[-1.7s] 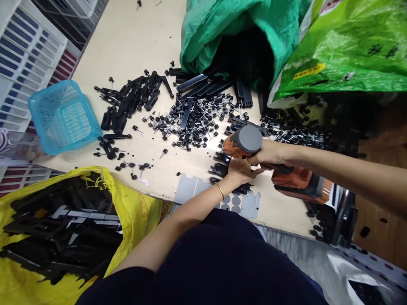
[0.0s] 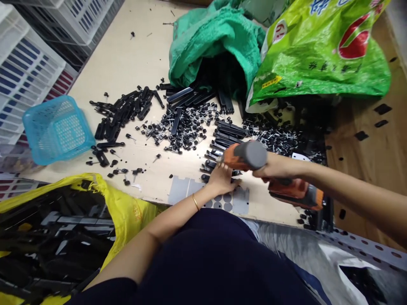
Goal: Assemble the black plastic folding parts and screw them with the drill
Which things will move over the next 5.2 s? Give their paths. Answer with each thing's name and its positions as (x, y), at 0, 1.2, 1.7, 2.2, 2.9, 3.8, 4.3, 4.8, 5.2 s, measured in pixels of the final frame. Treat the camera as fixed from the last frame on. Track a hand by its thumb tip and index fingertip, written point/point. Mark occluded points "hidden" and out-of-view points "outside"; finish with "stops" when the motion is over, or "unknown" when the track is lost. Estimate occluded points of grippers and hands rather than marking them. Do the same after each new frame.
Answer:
orange and grey cordless drill: (270, 172) (290, 153) (299, 172) (290, 180) (276, 193) (280, 210) (355, 228) (344, 220) (353, 223)
left hand: (240, 176)/(236, 161) (235, 136)/(231, 123) (233, 143)/(232, 128) (226, 149)/(228, 137) (227, 165)/(233, 154) (217, 171)/(221, 160) (234, 186)/(235, 184) (241, 181)/(240, 180) (245, 149)/(245, 147)
right hand: (252, 176)/(245, 169) (267, 158)/(262, 153) (273, 172)/(270, 167) unknown

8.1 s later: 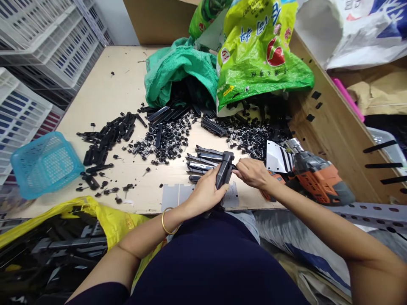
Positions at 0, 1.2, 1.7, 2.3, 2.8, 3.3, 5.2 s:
black plastic folding part: (225, 170) (233, 187) (237, 182) (219, 172) (177, 181) (193, 168) (166, 211)
black plastic folding part: (214, 126) (214, 126) (214, 126) (214, 126) (212, 127) (206, 144) (171, 194)
left hand: (227, 186)/(231, 171) (233, 201)/(233, 181) (232, 194)/(234, 173) (221, 183)/(218, 163) (182, 178)/(181, 177) (192, 158)/(198, 153) (174, 223)/(174, 195)
right hand: (229, 171)/(241, 175) (238, 186)/(241, 192) (244, 180)/(244, 188) (235, 161)/(232, 171) (220, 129)/(222, 130) (217, 148)/(222, 150) (187, 207)/(194, 213)

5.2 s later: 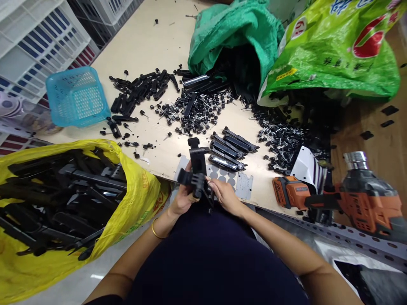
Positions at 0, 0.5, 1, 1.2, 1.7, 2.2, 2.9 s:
black plastic folding part: (189, 180) (200, 179) (191, 164) (179, 158) (185, 164) stops
black plastic folding part: (198, 165) (202, 173) (198, 166) (204, 156) (218, 156) stops
black plastic folding part: (230, 147) (230, 147) (229, 146) (228, 143) (222, 157) (226, 154) (232, 169)
left hand: (200, 192)/(200, 167) (205, 185)/(207, 176) (206, 167)/(196, 157) (216, 166)/(200, 147) (251, 170)/(240, 156) (250, 167)/(239, 157) (251, 182)/(242, 174)
right hand: (210, 183)/(211, 192) (228, 159)/(231, 163) (236, 154)/(236, 156) (238, 153)/(239, 155) (245, 179)/(244, 182) (251, 179)/(243, 181) (245, 201)/(241, 198)

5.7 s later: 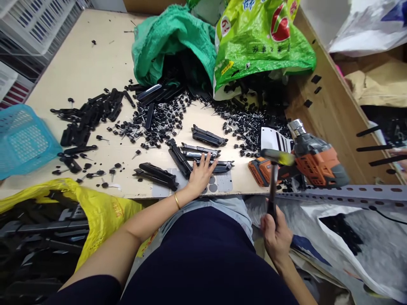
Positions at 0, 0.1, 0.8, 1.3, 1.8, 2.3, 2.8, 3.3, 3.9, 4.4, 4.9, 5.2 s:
hammer: (273, 182) (252, 184) hidden hidden hidden hidden hidden hidden hidden hidden hidden hidden
yellow sack of black parts: (60, 237) (60, 237) (60, 237) (60, 237) (60, 237) (60, 237) (60, 237) (60, 237) (60, 237) (60, 237) (60, 237) outside
black plastic folding part: (156, 175) (156, 175) (156, 175) (156, 175) (156, 175) (156, 175) (156, 175) (167, 180) (180, 177) (124, 171) (8, 292) (16, 289)
black plastic folding part: (180, 158) (180, 158) (180, 158) (182, 158) (179, 165) (171, 174) (119, 189) (156, 162) (177, 165) (100, 171) outside outside
black plastic folding part: (219, 167) (219, 167) (219, 167) (219, 167) (213, 162) (174, 153) (114, 183) (148, 164) (175, 170) (94, 179) hidden hidden
bunch of black plastic folding parts: (209, 137) (209, 137) (209, 137) (209, 137) (209, 137) (209, 137) (196, 137) (186, 157) (197, 169) (142, 149) (44, 246) (45, 236)
left hand: (207, 172)/(217, 159) (207, 172)/(217, 159) (234, 208)/(239, 194) (187, 151)/(166, 139) (178, 157)/(176, 153) (173, 164)/(181, 161) (126, 183)/(127, 177) (165, 165)/(160, 157) (177, 154)/(169, 151) (80, 150)/(93, 141) outside outside

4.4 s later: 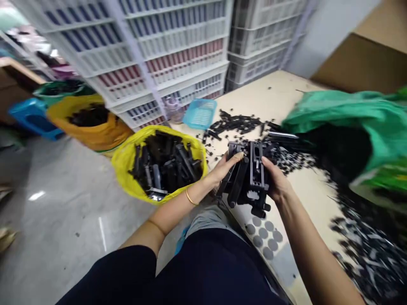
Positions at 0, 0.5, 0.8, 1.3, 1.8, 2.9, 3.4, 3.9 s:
yellow sack of black parts: (160, 164) (160, 164) (163, 167) (162, 177) (163, 168) (168, 174) (195, 163) hidden
black plastic folding part: (237, 178) (150, 172) (152, 174) hidden hidden hidden hidden hidden
black plastic folding part: (234, 169) (142, 170) (143, 171) hidden hidden hidden hidden hidden
bunch of black plastic folding parts: (256, 176) (169, 168) (173, 165) hidden hidden hidden hidden hidden
left hand: (241, 154)/(241, 151) (143, 149)/(135, 151) (140, 149)/(121, 144) unknown
right hand: (258, 158)/(255, 159) (161, 146)/(173, 134) (182, 143)/(191, 137) (197, 159)/(201, 165) (198, 147)/(205, 155) (254, 180)/(254, 184) (294, 253)/(289, 250) (288, 257)/(287, 251)

